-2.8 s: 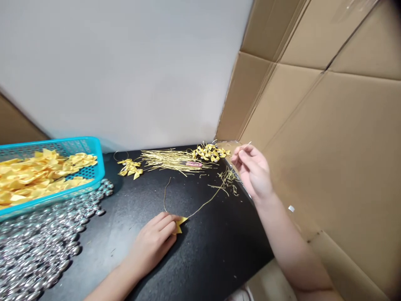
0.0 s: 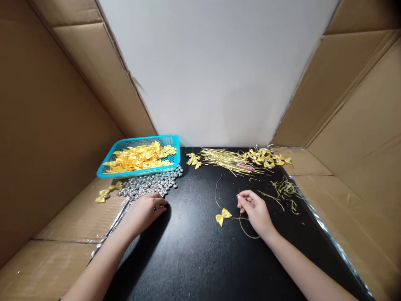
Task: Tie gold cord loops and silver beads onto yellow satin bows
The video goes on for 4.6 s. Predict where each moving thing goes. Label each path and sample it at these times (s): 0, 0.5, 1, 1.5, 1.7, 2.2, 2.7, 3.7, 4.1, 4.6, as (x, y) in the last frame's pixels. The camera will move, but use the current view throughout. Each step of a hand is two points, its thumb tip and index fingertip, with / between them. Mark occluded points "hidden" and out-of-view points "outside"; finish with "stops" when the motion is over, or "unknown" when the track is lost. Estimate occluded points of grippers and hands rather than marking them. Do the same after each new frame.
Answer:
yellow satin bow: (223, 217) (225, 219) (225, 222) (226, 222) (224, 223) (227, 228) (218, 246) (209, 227) (263, 238) (241, 211)
gold cord on a needle: (246, 232) (239, 205) (239, 208) (232, 208) (227, 204) (226, 200) (219, 146) (223, 181) (265, 158) (310, 237)
silver bead: hidden (202, 158) (210, 157) (217, 159) (218, 160) (216, 172) (215, 230) (211, 223) (258, 234) (243, 221)
left hand: (167, 207)/(169, 209) (200, 155)/(203, 156) (206, 153)/(216, 153) (217, 158)/(220, 151) (218, 158)/(223, 150) (207, 102)/(214, 109) unknown
right hand: (238, 194)/(238, 199) (228, 175)/(226, 181) (228, 167)/(222, 176) (222, 164)/(220, 173) (218, 163)/(218, 173) (217, 165)/(213, 163) (254, 145)/(243, 138) (251, 50)/(252, 71) unknown

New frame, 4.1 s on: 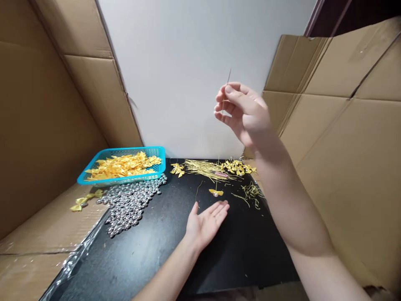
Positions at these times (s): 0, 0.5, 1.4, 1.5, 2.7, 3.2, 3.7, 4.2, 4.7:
yellow satin bow: (216, 192) (218, 210) (199, 209) (199, 208) (221, 241) (230, 258) (220, 253) (210, 220) (201, 189)
gold cord on a needle: (219, 155) (241, 195) (231, 183) (237, 179) (248, 186) (246, 194) (240, 193) (233, 185) (204, 194)
silver bead: (216, 195) (218, 215) (199, 214) (200, 213) (219, 243) (228, 261) (220, 258) (207, 218) (199, 194)
left hand: (202, 199)/(218, 201) (214, 205)/(216, 194) (200, 206)/(201, 198) (200, 207)/(201, 198) (218, 232)/(231, 235) (229, 257)/(245, 259) (225, 240)/(241, 253) (213, 215)/(212, 217) (202, 189)/(200, 192)
right hand: (222, 83)/(221, 96) (262, 141)/(261, 147) (271, 149)/(273, 153) (277, 144)/(280, 148) (275, 123)/(273, 129) (265, 128)/(267, 132) (255, 133)/(259, 138) (260, 138)/(263, 142) (205, 189)/(207, 196)

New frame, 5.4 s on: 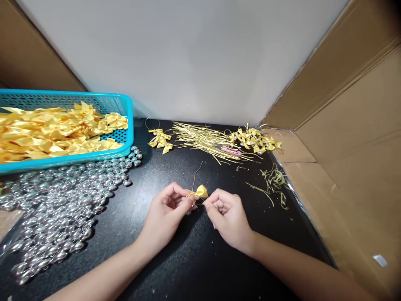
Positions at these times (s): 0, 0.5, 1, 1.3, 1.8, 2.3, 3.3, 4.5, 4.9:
left hand: (199, 197)/(190, 200) (196, 200)/(191, 203) (195, 201)/(192, 204) (195, 201)/(192, 204) (195, 202)/(193, 205) (195, 202)/(193, 205) (191, 204)/(193, 208) (195, 202)/(193, 205) (196, 204)/(191, 206)

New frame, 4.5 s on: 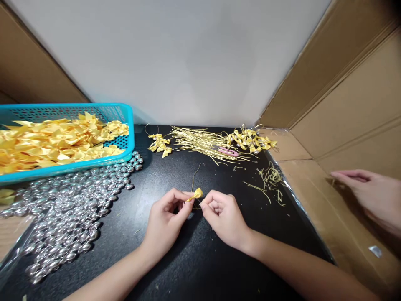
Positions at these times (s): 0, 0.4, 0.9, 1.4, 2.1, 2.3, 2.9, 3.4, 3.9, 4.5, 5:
yellow satin bow: (195, 195) (196, 196) (196, 200) (196, 200) (196, 201) (196, 201) stops
left hand: (193, 202)/(192, 205) (195, 203)/(190, 205) (192, 205)/(190, 209) (192, 205)/(190, 211) (190, 206)/(189, 214) (190, 206)/(189, 214) (190, 207)/(191, 215) (192, 210)/(194, 218) (190, 209)/(191, 216) (190, 210)/(192, 217) (191, 212)/(194, 220)
right hand: (202, 208)/(208, 214) (202, 210)/(208, 217) (202, 212)/(208, 219) (202, 213)/(209, 220) (204, 213)/(210, 219) (203, 214)/(209, 220) (204, 214)/(210, 220) (203, 214)/(209, 220) (203, 217)/(209, 223) stops

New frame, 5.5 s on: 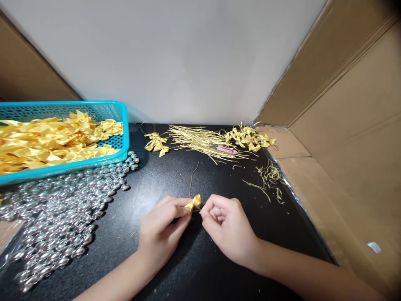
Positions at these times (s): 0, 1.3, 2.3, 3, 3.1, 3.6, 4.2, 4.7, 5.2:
left hand: (187, 212)/(191, 221) (191, 211)/(190, 212) (190, 208)/(191, 216) stops
right hand: (205, 219)/(210, 225) (197, 214)/(201, 219) (201, 211)/(213, 222) (204, 213)/(214, 219) stops

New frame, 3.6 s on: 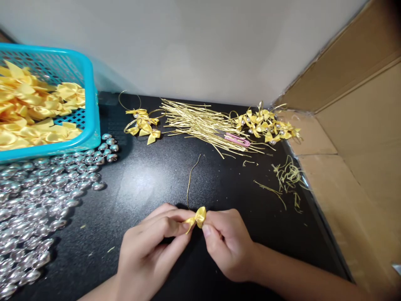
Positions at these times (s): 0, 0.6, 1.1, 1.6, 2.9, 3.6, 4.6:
left hand: (187, 228)/(190, 240) (187, 228)/(191, 240) (188, 227)/(189, 241) (188, 226)/(189, 241) (189, 225)/(189, 240) (190, 229)/(190, 241) (188, 219)/(182, 229)
right hand: (206, 231)/(221, 243) (205, 230)/(219, 241) (205, 230)/(220, 243) (206, 229)/(221, 243) (204, 227)/(217, 242) (201, 230)/(211, 247) (191, 224)/(208, 242)

